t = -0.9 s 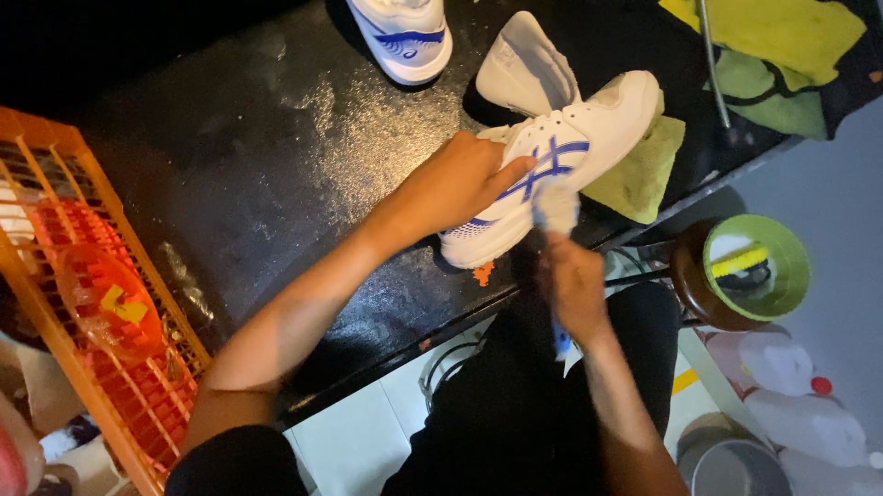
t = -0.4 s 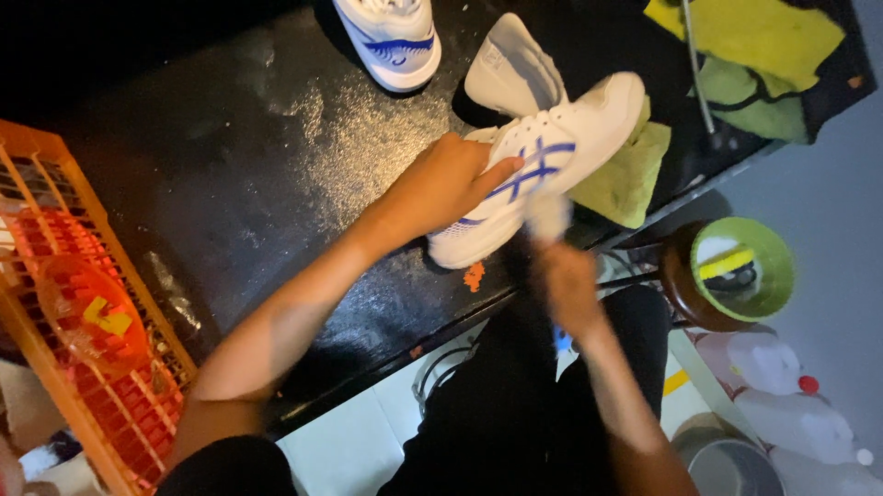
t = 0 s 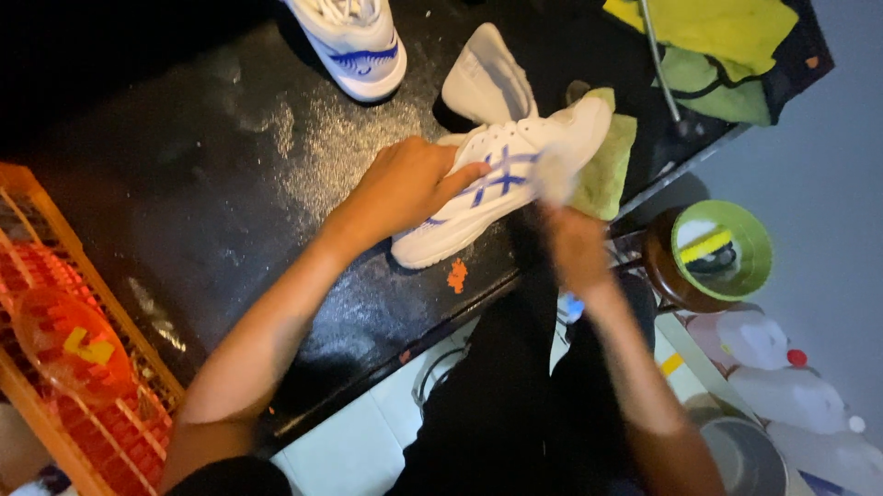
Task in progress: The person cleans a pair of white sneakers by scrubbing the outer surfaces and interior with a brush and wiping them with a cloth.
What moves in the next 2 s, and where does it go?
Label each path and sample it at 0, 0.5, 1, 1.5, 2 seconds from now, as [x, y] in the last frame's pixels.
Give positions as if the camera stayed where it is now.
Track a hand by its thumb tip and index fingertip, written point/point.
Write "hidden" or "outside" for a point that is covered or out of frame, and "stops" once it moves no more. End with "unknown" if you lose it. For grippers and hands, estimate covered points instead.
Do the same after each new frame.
blue-handled scrub brush: [556, 204] [509, 252] [535, 241] [580, 200] [570, 198]
right hand: [550, 223]/[544, 253] [519, 253]/[516, 283] [534, 245]/[525, 275] [571, 204]/[558, 243] [562, 214]/[544, 245]

